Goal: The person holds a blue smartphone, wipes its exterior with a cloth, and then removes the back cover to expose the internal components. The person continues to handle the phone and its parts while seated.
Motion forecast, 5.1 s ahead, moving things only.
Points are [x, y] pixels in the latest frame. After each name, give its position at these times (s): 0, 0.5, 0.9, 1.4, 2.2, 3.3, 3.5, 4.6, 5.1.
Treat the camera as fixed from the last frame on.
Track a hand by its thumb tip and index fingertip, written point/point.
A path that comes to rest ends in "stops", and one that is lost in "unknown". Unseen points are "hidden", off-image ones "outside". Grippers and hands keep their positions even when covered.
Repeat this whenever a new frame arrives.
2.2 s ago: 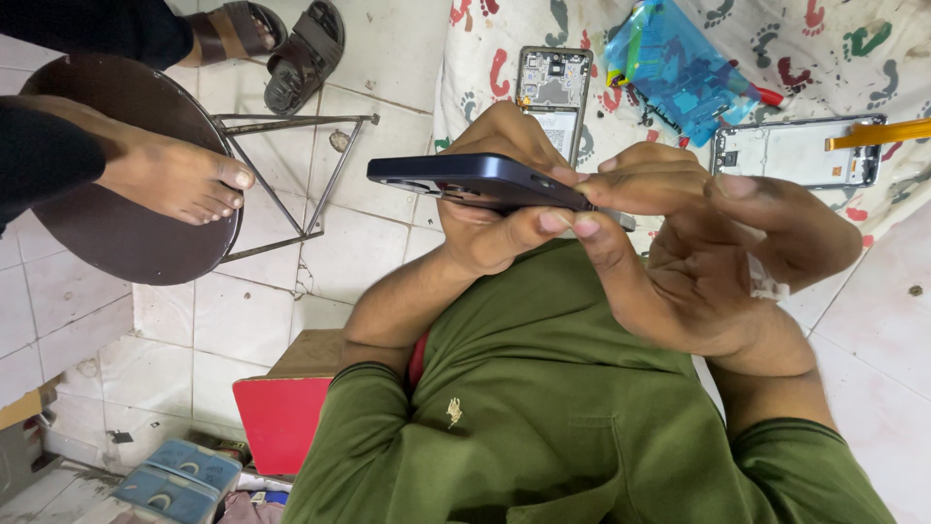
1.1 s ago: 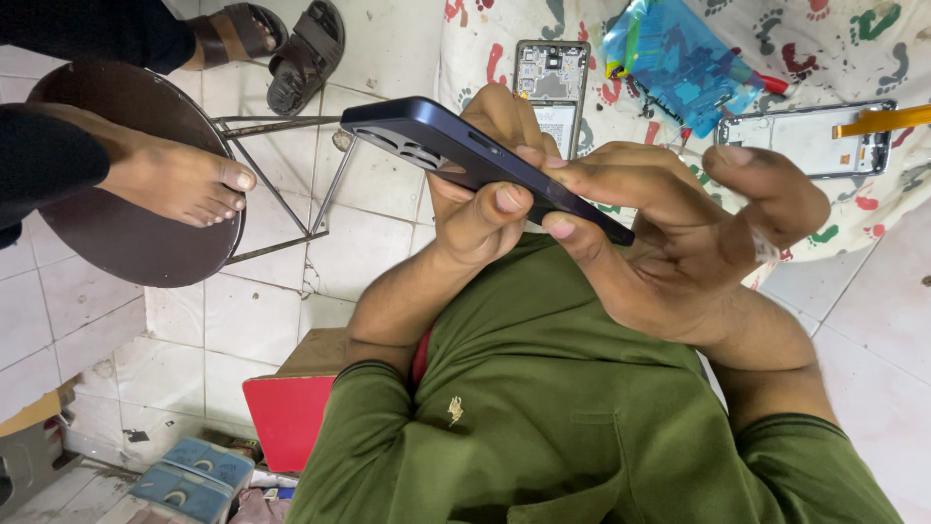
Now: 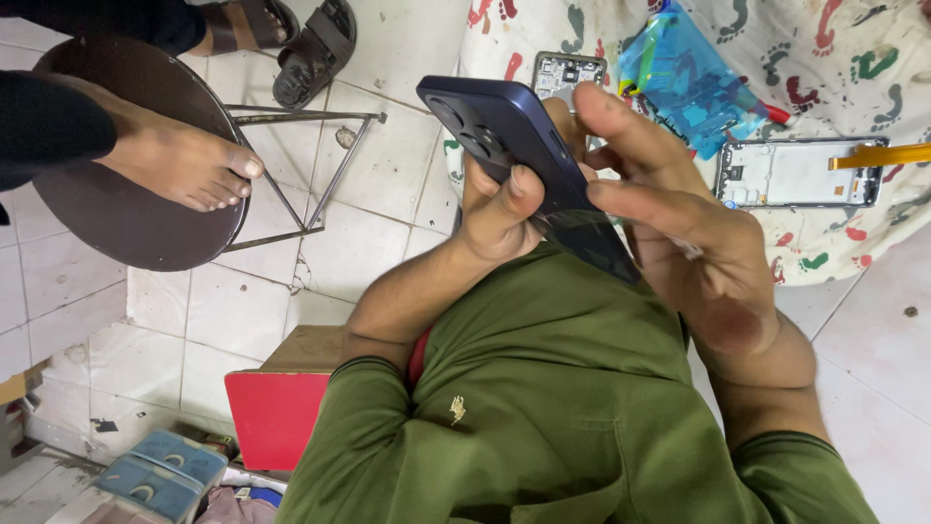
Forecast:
blue smartphone: [531, 167] [539, 159] [529, 159] [528, 166] [564, 225] [518, 180] [524, 183] [492, 149] [490, 119]
left hand: [523, 183]/[555, 136] [499, 208]/[544, 111] [565, 181]/[558, 138] [581, 199]/[570, 166] [621, 278]/[667, 199] [553, 206]/[551, 174] [560, 216]/[552, 175] [522, 175]/[494, 125] [529, 130]/[527, 107]
right hand: [765, 330]/[600, 180] [651, 303]/[584, 148] [553, 294]/[733, 99] [625, 180]/[696, 108] [571, 253]/[549, 167] [588, 239]/[617, 213] [604, 241]/[632, 211] unknown

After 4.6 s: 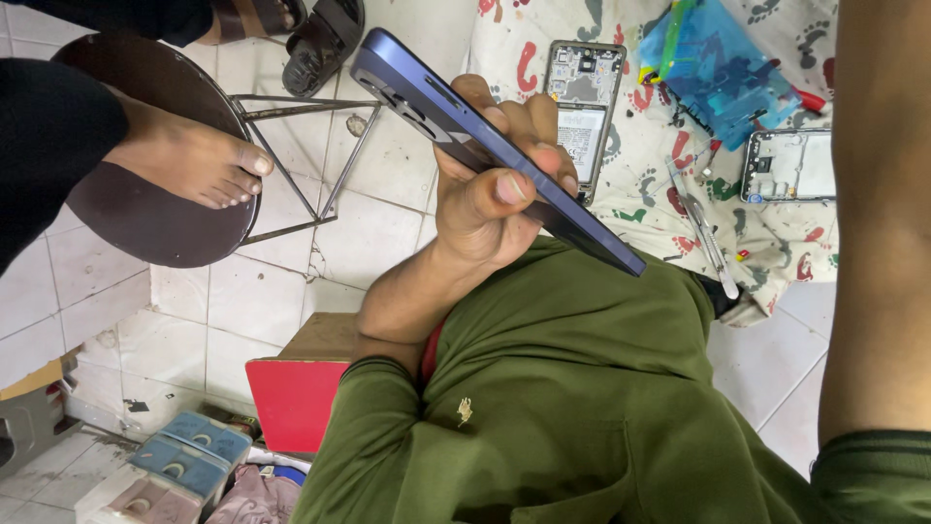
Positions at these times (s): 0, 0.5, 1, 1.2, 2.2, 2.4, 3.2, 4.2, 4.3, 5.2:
blue smartphone: [495, 153] [493, 117] [478, 116] [481, 123] [466, 242] [468, 241] [514, 179] [534, 201] [533, 206] [561, 207]
left hand: [527, 182]/[497, 126] [535, 130]/[534, 104] [516, 130]/[520, 103] [521, 139]/[530, 118] [560, 294]/[528, 228] [556, 295]/[531, 231] [538, 229]/[545, 171] [589, 241]/[590, 200] [593, 248]/[593, 211] [625, 258]/[619, 223]

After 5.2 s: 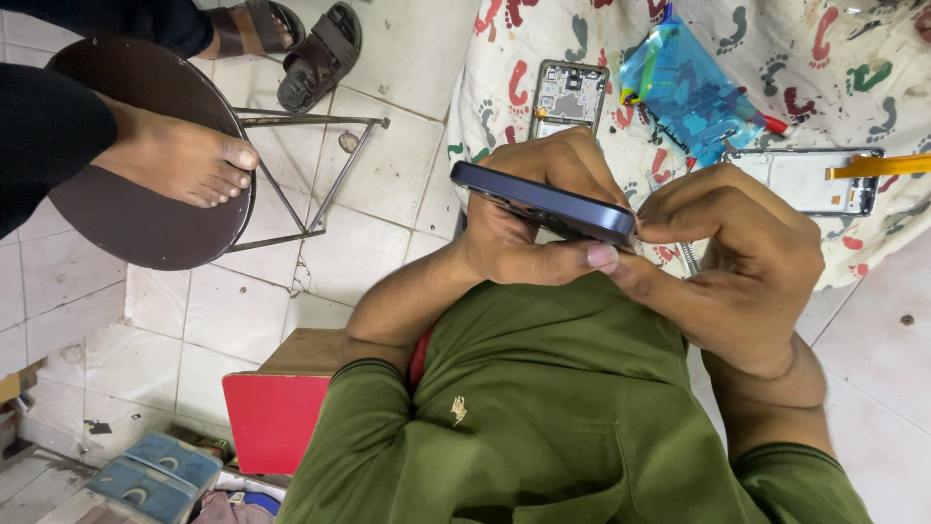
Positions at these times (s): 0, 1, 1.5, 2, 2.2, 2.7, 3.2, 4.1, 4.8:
blue smartphone: [545, 207] [678, 210] [675, 183] [650, 197] [671, 172] [592, 154] [588, 157] [545, 153] [584, 170]
left hand: [604, 252]/[597, 219] [639, 248]/[647, 193] [625, 206]/[648, 150] [609, 176]/[630, 152] [587, 125]/[632, 110] [539, 123]/[585, 105] [533, 136]/[579, 113] [475, 141]/[646, 60] [521, 161]/[672, 104]
right hand: [607, 251]/[657, 226] [764, 207]/[773, 179] [791, 128]/[766, 136] [745, 126]/[750, 101] [746, 189]/[759, 101] [619, 291]/[663, 236] [628, 282]/[663, 244] [543, 269]/[571, 230] [577, 219]/[608, 196]

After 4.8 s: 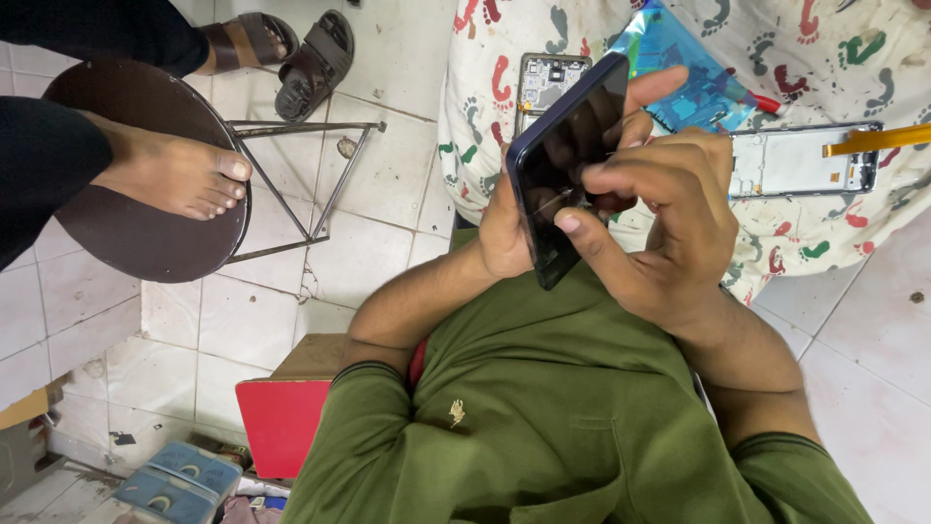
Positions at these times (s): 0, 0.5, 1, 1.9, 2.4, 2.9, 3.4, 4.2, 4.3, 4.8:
blue smartphone: [564, 163] [563, 124] [514, 126] [540, 134] [487, 107] [496, 126] [521, 123] [541, 120] [548, 121] [556, 143]
left hand: [497, 158]/[653, 91] [520, 115]/[593, 76] [450, 82]/[570, 79] [478, 105]/[587, 102] [426, 42]/[503, 61] [438, 78]/[541, 98] [477, 68]/[555, 97] [518, 61]/[534, 59] [531, 69]/[540, 60] [603, 185]/[539, 102]
right hand: [563, 213]/[591, 188] [565, 238]/[579, 231] [542, 209]/[613, 165] [548, 189]/[563, 179] [568, 242]/[580, 216] [530, 209]/[564, 189] [540, 203]/[552, 194] [595, 178]/[615, 161] [602, 175]/[606, 156] [627, 225]/[659, 190]

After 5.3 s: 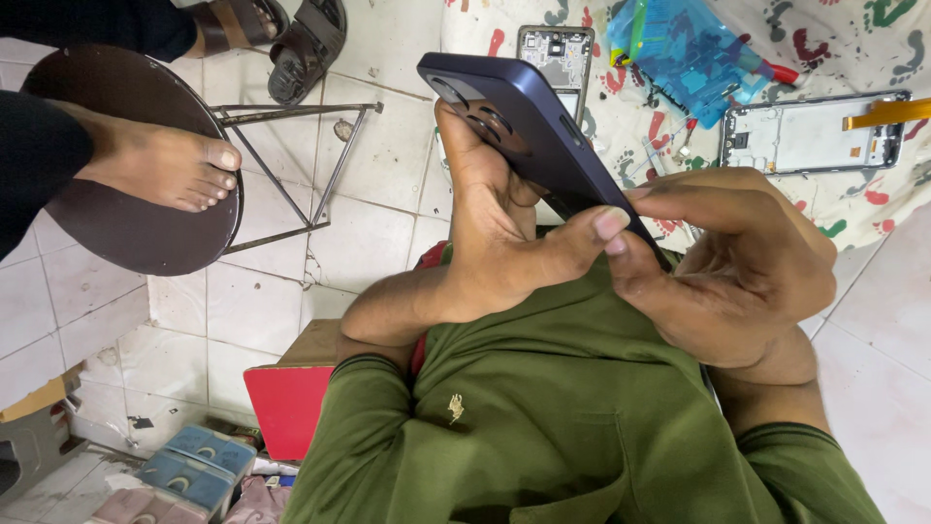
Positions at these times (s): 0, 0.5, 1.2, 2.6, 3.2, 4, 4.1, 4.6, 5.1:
blue smartphone: [538, 150] [495, 123] [517, 117] [525, 105] [468, 88] [417, 83] [431, 89] [483, 113] [507, 122]
clear tape strip: hidden [511, 224] [519, 238] [565, 194] [551, 211] [573, 244] [609, 231] hidden hidden
left hand: [605, 215]/[495, 75] [422, 82]/outside [464, 99]/[615, 11] [480, 30]/[614, 7] [390, 13]/outside [309, 20]/outside [318, 42]/outside [439, 134]/outside [484, 147]/[579, 15]
right hand: [614, 235]/[661, 190] [545, 268]/[566, 214] [529, 257]/[542, 231] [542, 238]/[572, 202] [565, 253]/[575, 241] [570, 242]/[584, 225] [594, 212]/[609, 197] [557, 176]/[555, 136] [557, 169]/[568, 139]

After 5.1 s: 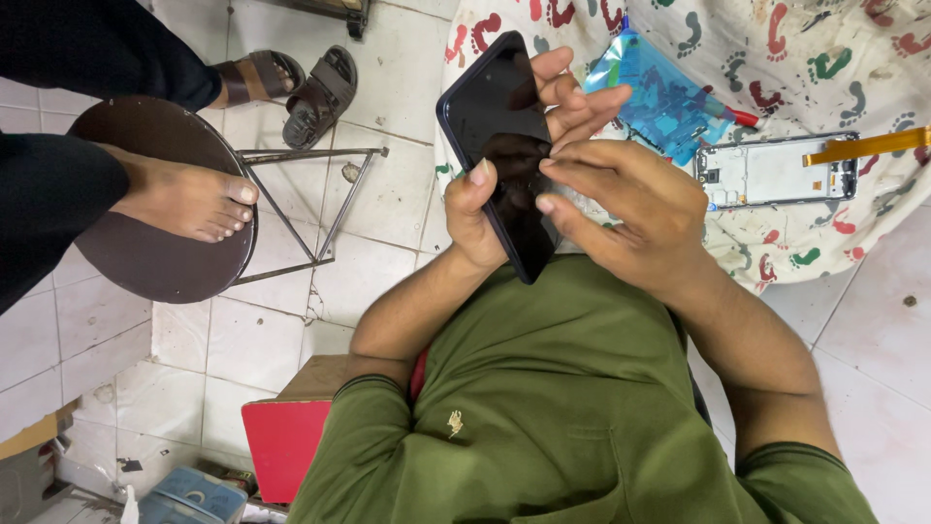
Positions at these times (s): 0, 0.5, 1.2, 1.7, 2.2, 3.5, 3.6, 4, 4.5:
blue smartphone: [502, 153] [506, 150] [513, 152] [501, 173] [463, 129] [613, 195] [612, 195] [611, 194] [600, 183]
left hand: [483, 172]/[560, 68] [488, 168]/[565, 72] [491, 173]/[569, 73] [465, 198]/[580, 77] [465, 114]/[463, 34] [615, 213]/[580, 69] [613, 209]/[598, 77] [605, 209]/[602, 78] [591, 216]/[602, 78]
right hand: [546, 193]/[554, 167] [543, 202]/[557, 167] [546, 194]/[560, 166] [578, 189]/[578, 179] [651, 200]/[625, 188] [627, 291]/[610, 180] [625, 289]/[614, 179] [617, 287]/[617, 175] [592, 284]/[611, 177]

